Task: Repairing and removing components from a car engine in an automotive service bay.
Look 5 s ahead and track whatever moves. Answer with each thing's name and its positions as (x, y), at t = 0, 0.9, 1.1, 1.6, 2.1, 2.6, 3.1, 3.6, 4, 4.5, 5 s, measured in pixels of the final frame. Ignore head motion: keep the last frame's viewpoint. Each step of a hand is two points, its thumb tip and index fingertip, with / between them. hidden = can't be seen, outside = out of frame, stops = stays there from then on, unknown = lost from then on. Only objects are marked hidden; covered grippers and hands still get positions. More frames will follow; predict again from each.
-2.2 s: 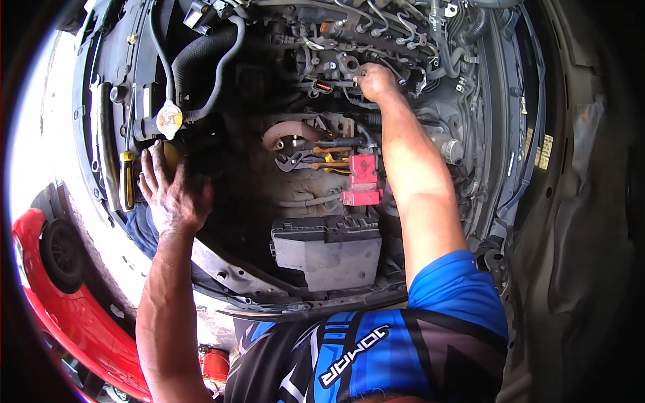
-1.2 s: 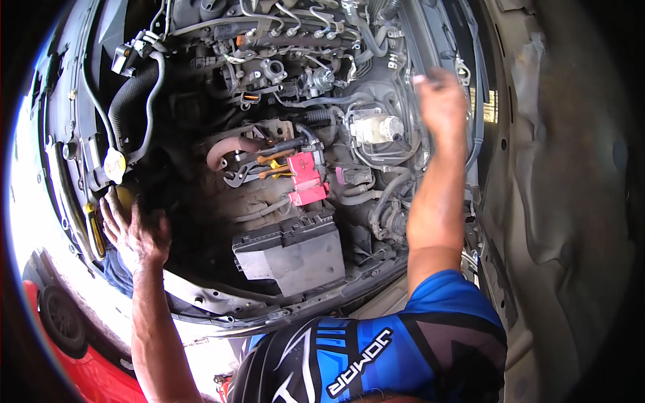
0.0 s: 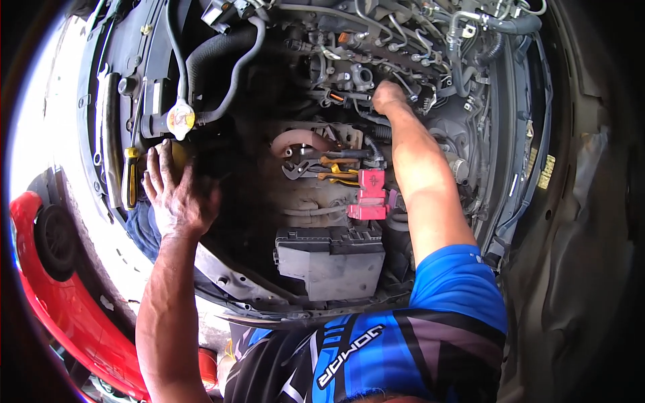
curved rusty flanged pipe: (296, 137) (296, 137) (296, 137) (293, 135) (279, 178) (204, 355) (199, 336) (198, 307) (206, 293) (206, 274) (178, 287)
left hand: (207, 183)/(193, 152) (204, 181)/(188, 154) (208, 179)/(191, 152) (212, 181)/(195, 153) (223, 184)/(203, 151) (235, 332)/(199, 317) (211, 344)/(198, 342) (202, 313)/(197, 305) (209, 294)/(207, 289) (208, 275)/(206, 272) (208, 296)/(211, 297)
right hand: (381, 97)/(382, 94) (447, 129)/(464, 115) (329, 147)/(335, 127) (321, 145)/(318, 133) (340, 175)/(340, 143) (240, 334)/(211, 321) (251, 343)/(218, 342) (248, 338)/(231, 330) (212, 331)/(201, 318) (216, 313)/(208, 303) (224, 321)/(219, 313)

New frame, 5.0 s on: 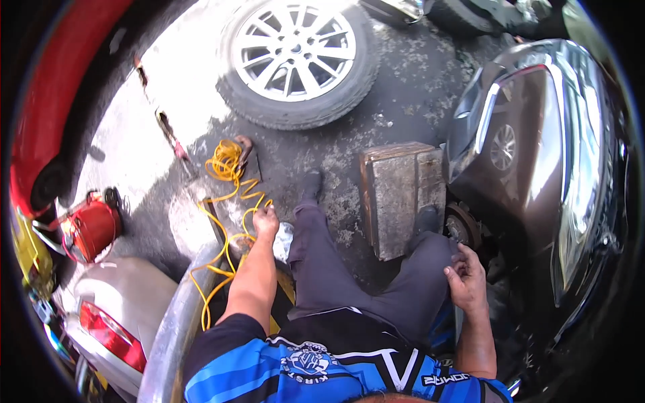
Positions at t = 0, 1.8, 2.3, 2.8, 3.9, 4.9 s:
bundle of multicoloured rags: hidden (595, 248) (603, 218) (608, 189) (595, 184) (595, 184)
black-handled ratchet wrench: (578, 216) (578, 216) (578, 216) (578, 216) (550, 206) (560, 220)
straight metal pipe with flattened end: (593, 119) (593, 119) (593, 119) (593, 119) (593, 119) (586, 106)
left hand: (271, 207)/(269, 212) (598, 258)/(600, 242) (612, 223)/(591, 209) (600, 152)/(596, 135) (588, 169)/(591, 154) (583, 110)/(577, 100)
right hand: (443, 269)/(451, 251) (592, 246)/(588, 229) (614, 225)/(610, 210) (616, 196)/(612, 180) (549, 209)/(545, 206) (561, 213)/(560, 212)

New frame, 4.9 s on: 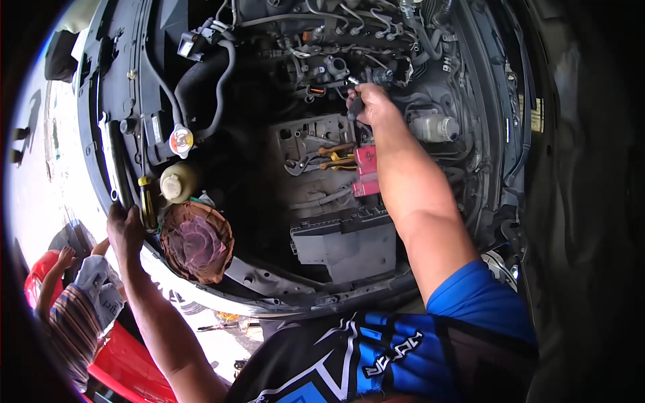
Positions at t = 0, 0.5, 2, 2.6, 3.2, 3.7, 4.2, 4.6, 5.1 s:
straight metal pipe with flattened end: (121, 171) (96, 189) (332, 93) (339, 92) (345, 90) (332, 98) (321, 99) (305, 106) (334, 100)
left hand: (131, 207)/(127, 205) (115, 238)/(109, 225) (325, 95)/(327, 86) (373, 79)/(369, 76) (395, 65)/(386, 54) (338, 101)/(318, 74) (313, 103)/(306, 98) (297, 117)/(285, 104) (346, 105)/(338, 86)
right hand: (350, 87)/(349, 86) (368, 93)/(367, 89) (367, 84)/(368, 87) (390, 80)/(358, 77) (373, 81)/(368, 83) (343, 85)/(338, 87) (346, 83)/(344, 84) (336, 88)/(335, 91) (360, 81)/(355, 84)

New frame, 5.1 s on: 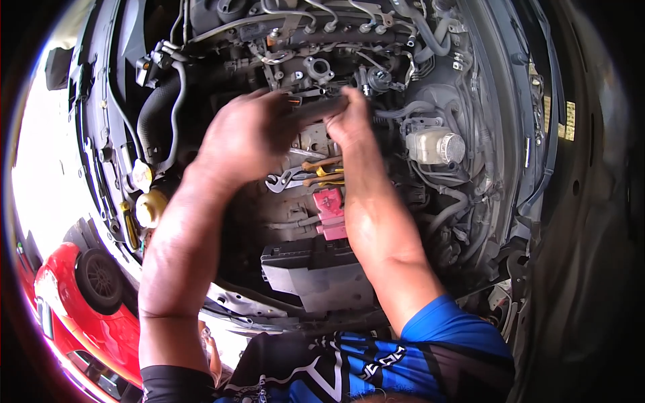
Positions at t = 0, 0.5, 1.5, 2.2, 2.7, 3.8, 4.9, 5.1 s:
straight metal pipe with flattened end: (306, 113) (313, 111) (281, 130) (302, 119) (313, 121) (356, 106) (318, 115) (326, 111)
left hand: (301, 129)/(294, 105) (297, 111)/(280, 124) (248, 146)/(241, 142) (268, 139)/(266, 125) (279, 138)/(276, 125) (344, 116)/(343, 107) (362, 90)/(353, 72) (369, 97)/(360, 79)
right hand: (347, 84)/(342, 88) (342, 92)/(338, 94) (332, 87)/(329, 92) (357, 95)/(350, 89) (368, 96)/(365, 91) (382, 87)/(373, 86) (359, 94)/(360, 92) (367, 94)/(367, 93)

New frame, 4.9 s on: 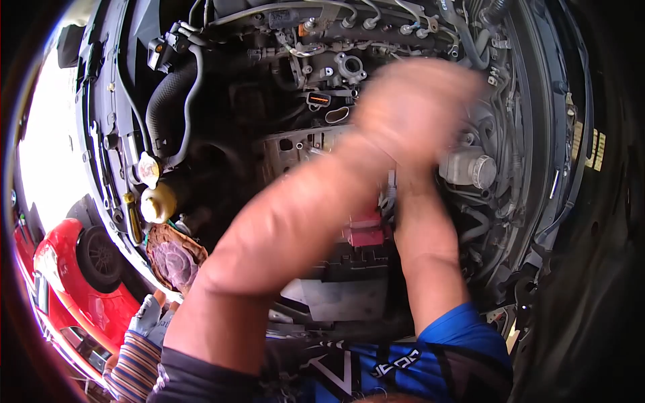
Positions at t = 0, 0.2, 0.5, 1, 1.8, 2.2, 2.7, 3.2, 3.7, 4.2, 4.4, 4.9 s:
straight metal pipe with flattened end: (343, 115) (352, 112) (369, 107) (361, 109) (407, 109) (372, 114) (351, 118) (338, 121) (438, 111) (356, 114) (353, 115) (300, 159)
left hand: (398, 97)/(391, 76) (404, 106)/(396, 84) (365, 109)/(358, 102) (362, 100)/(341, 67) (393, 92)/(382, 92) (347, 106)/(343, 70) (328, 111)/(318, 116) (309, 126)/(300, 125) (412, 167)/(414, 97) (333, 128)/(326, 113) (333, 130)/(322, 119) (264, 184)/(260, 161)
right hand: (388, 97)/(389, 95) (395, 98)/(395, 96) (380, 99)/(400, 97) (377, 97)/(398, 95) (422, 95)/(417, 95) (402, 98)/(406, 96) (392, 95)/(395, 97) (385, 98)/(391, 98) (431, 100)/(425, 96) (404, 98)/(400, 97) (405, 101)/(403, 98) (428, 93)/(421, 91)

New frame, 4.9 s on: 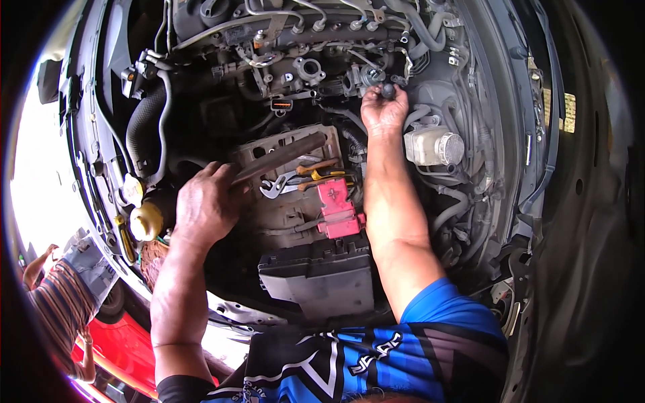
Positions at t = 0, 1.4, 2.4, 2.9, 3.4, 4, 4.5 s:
black-handled ratchet wrench: (388, 91) (390, 93) (370, 92) (377, 94) hidden hidden hidden
straight metal pipe with flattened end: (272, 161) (271, 163) (270, 165) (268, 163) (338, 102) (359, 103) (373, 103)
left hand: (240, 189)/(235, 168) (256, 173)/(255, 161) (256, 177)/(254, 165) (256, 177)/(251, 164) (319, 113)/(310, 106) (382, 101)/(371, 91) (455, 137)/(454, 127)
right hand: (395, 84)/(387, 83) (380, 91)/(370, 92) (363, 84)/(358, 84) (380, 82)/(369, 82) (368, 89)/(367, 89) (355, 86)/(354, 89) (361, 90)/(360, 94)

